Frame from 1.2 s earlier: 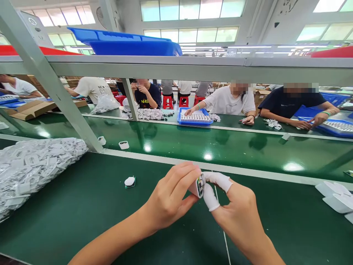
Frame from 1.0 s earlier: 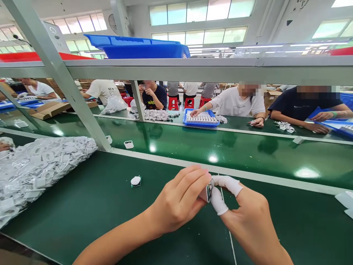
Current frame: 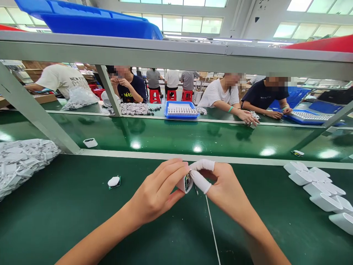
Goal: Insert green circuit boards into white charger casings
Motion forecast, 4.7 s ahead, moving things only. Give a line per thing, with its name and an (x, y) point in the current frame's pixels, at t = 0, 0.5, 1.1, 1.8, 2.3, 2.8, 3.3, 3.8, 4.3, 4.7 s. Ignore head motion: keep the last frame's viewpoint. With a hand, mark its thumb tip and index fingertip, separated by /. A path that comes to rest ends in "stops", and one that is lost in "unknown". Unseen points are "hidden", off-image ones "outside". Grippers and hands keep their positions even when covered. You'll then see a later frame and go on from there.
white charger casing with circuit board: (185, 182) (181, 179) (181, 179) (186, 177) (189, 186) (169, 170) (153, 156) (139, 144) stops
white charger casing: hidden hidden hidden hidden hidden hidden hidden hidden (321, 175) (189, 224)
left hand: (184, 183)/(190, 169) (186, 184)/(189, 164) (182, 181)/(188, 164) (184, 186)/(180, 163) (182, 188)/(183, 169) (195, 205)/(188, 196) (184, 175)/(189, 157) (186, 188)/(181, 192) (191, 207)/(200, 199) (191, 226)/(195, 206)
right hand: (194, 173)/(184, 178) (187, 179)/(182, 173) (190, 175)/(175, 176) (187, 169)/(183, 163) (182, 170)/(176, 166) unknown

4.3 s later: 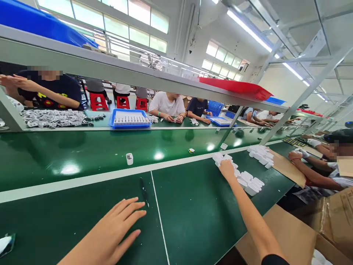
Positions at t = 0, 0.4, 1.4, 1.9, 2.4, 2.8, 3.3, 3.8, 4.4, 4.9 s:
white charger casing: (226, 160) (137, 247) hidden hidden (96, 214) (91, 192) (96, 195) (95, 198) (98, 195) (101, 192)
green circuit board: (191, 150) (191, 150) hidden hidden hidden (135, 173) (105, 210) (101, 210) (94, 197) (98, 193)
left hand: (136, 226)/(145, 212) (139, 248)/(142, 222) unknown
right hand: (210, 162)/(213, 160) (139, 255)/(145, 250) unknown

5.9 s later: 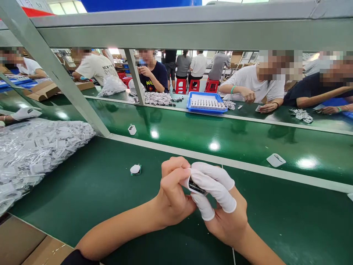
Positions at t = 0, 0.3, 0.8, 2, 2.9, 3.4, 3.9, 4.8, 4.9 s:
white charger casing: (194, 183) (194, 182) (191, 170) (194, 174) (203, 184) (185, 166) (195, 169) stops
green circuit board: (196, 185) (194, 183) (191, 171) (197, 175) (208, 185) (186, 167) (200, 170) stops
left hand: (194, 175)/(188, 174) (202, 180)/(188, 171) (197, 171)/(186, 159) (203, 177)/(197, 162) (201, 185)/(213, 175) (199, 181)/(186, 154) (202, 182)/(205, 152) stops
right hand: (196, 188)/(190, 176) (190, 190)/(196, 173) (190, 175)/(188, 165) (211, 173)/(207, 170) (215, 171)/(207, 176) (215, 179)/(215, 184) (222, 172)/(215, 176) (233, 196)/(213, 194) (240, 202)/(223, 200)

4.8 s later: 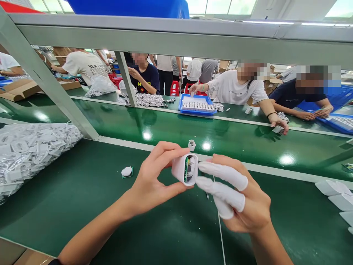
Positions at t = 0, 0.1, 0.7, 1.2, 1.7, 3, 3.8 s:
white charger casing: (185, 169) (184, 167) (189, 172) (179, 164) (179, 164) (192, 178) (190, 167)
green circuit board: (189, 169) (187, 167) (196, 174) (183, 165) (182, 165) hidden (199, 168)
left hand: (191, 180)/(194, 150) (191, 180)/(192, 149) (192, 186)/(184, 152) (187, 177)/(170, 143) (187, 178)/(167, 142) (193, 179)/(204, 168) (190, 170)/(198, 157)
right hand: (217, 189)/(199, 187) (223, 194)/(206, 191) (209, 185)/(209, 155) (226, 194)/(220, 169) (212, 189)/(205, 173) (210, 165)/(202, 168) (196, 173)/(197, 148)

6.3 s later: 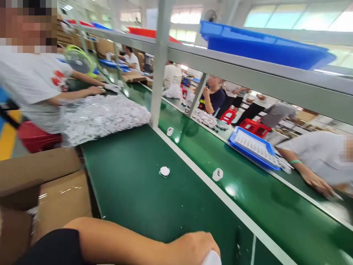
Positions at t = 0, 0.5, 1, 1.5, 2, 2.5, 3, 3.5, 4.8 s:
white charger casing: (212, 259) (209, 260) (205, 260) (200, 235) (207, 263) outside outside outside outside

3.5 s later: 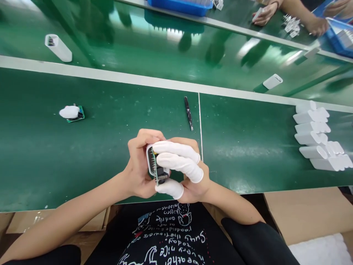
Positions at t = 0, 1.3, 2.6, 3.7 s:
white charger casing: (153, 160) (169, 145) (172, 148) (173, 149)
green circuit board: (158, 166) (170, 146) hidden (176, 150)
left hand: (175, 173)/(164, 145) (167, 143)/(175, 134) (172, 146)/(175, 136) (171, 148)/(182, 138)
right hand: (158, 185)/(154, 163) (169, 144)/(165, 141) (180, 142)/(168, 143) (177, 146)/(169, 145)

